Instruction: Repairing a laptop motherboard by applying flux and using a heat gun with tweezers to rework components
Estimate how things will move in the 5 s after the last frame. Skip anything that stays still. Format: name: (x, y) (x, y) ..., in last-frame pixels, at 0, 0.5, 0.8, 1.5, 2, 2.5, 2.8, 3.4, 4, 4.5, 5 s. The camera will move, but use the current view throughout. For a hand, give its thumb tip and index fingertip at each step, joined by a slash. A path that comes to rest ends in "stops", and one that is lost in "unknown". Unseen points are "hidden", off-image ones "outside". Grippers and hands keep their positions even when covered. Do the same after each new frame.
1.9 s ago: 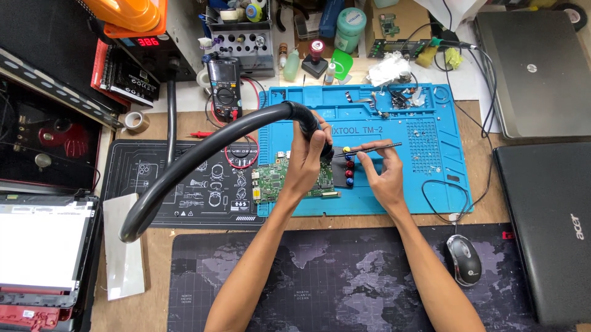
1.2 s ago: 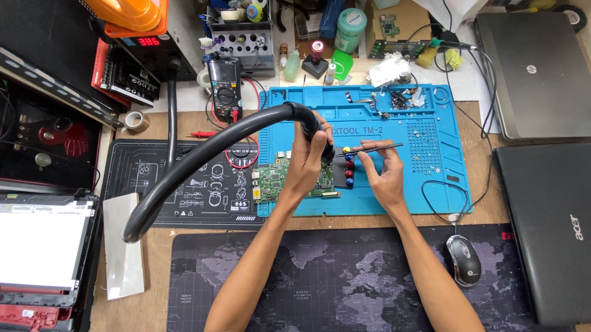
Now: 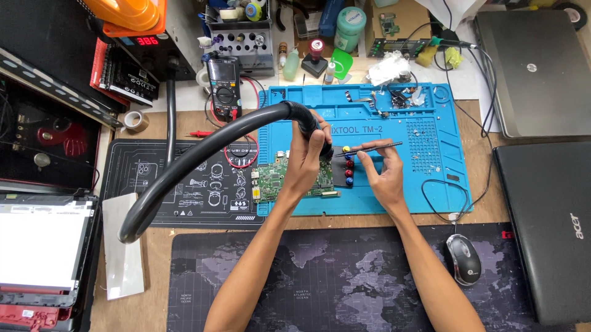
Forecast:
black heat gun with hose: (309, 124) (310, 125) (308, 123) (309, 124) (309, 124) (309, 124) (310, 125) (308, 123) (280, 143) (269, 160) (205, 166)
metal tweezers: (371, 148) (370, 148) (366, 150) (365, 151) (365, 151) (366, 151) (364, 152) (366, 150) (382, 153) (380, 161) (380, 161)
left hand: (318, 129)/(325, 121) (318, 129)/(325, 121) (316, 127)/(321, 119) (317, 128)/(323, 120) (316, 128)/(322, 120) (317, 129)/(323, 120) (319, 129)/(325, 121) (316, 128)/(323, 120) (280, 141)/(290, 132) (272, 169)/(264, 138) (219, 199)/(189, 171)
right hand: (360, 152)/(361, 148) (360, 152)/(360, 148) (357, 154)/(358, 149) (354, 155)/(355, 151) (355, 155)/(355, 151) (355, 155)/(355, 152) (353, 156)/(354, 152) (355, 154)/(357, 149) (378, 162)/(377, 151) (305, 189)/(294, 178) (218, 158)/(211, 161)

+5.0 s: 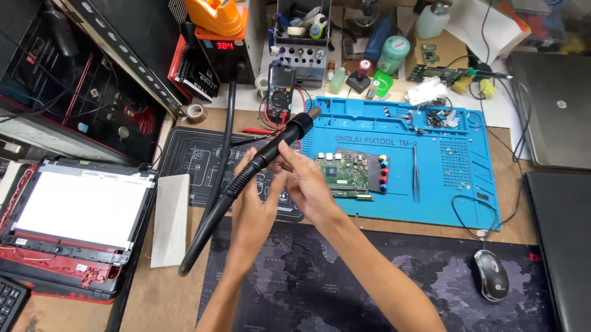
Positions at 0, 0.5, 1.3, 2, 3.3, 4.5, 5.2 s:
black heat gun with hose: (275, 148) (248, 140) (240, 117) (173, 45) (190, 22) stops
metal tweezers: (416, 172) (416, 172) (416, 172) (416, 172) (416, 172) (412, 169) (425, 141)
left hand: (283, 177)/(258, 152) (234, 164)/(221, 143) (232, 143)/(212, 128) (182, 73)/(183, 79) (257, 139)/(261, 129) (278, 138)/(290, 136) (277, 138)/(289, 135)
right hand: (281, 145)/(272, 148) (246, 142)/(244, 146) (221, 211)/(219, 209) (251, 219)/(239, 203) (289, 201)/(284, 196) (412, 177)/(411, 167) (421, 140)/(424, 133)

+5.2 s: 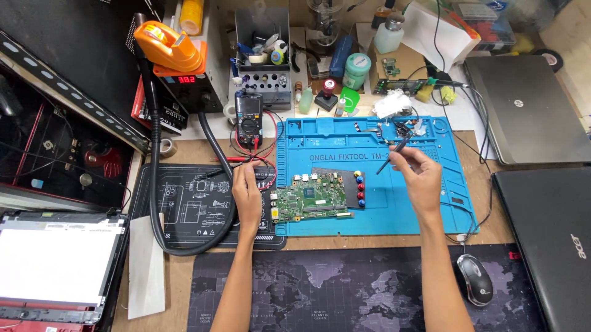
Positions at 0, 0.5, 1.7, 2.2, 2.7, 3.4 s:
metal tweezers: (392, 155) (318, 107) (267, 73) (266, 81) (268, 81) hidden
right hand: (389, 155)/(391, 147) (317, 112)/(320, 99) (267, 79)/(265, 72) (268, 87)/(270, 82) (270, 88)/(271, 83) (271, 104)/(287, 76)

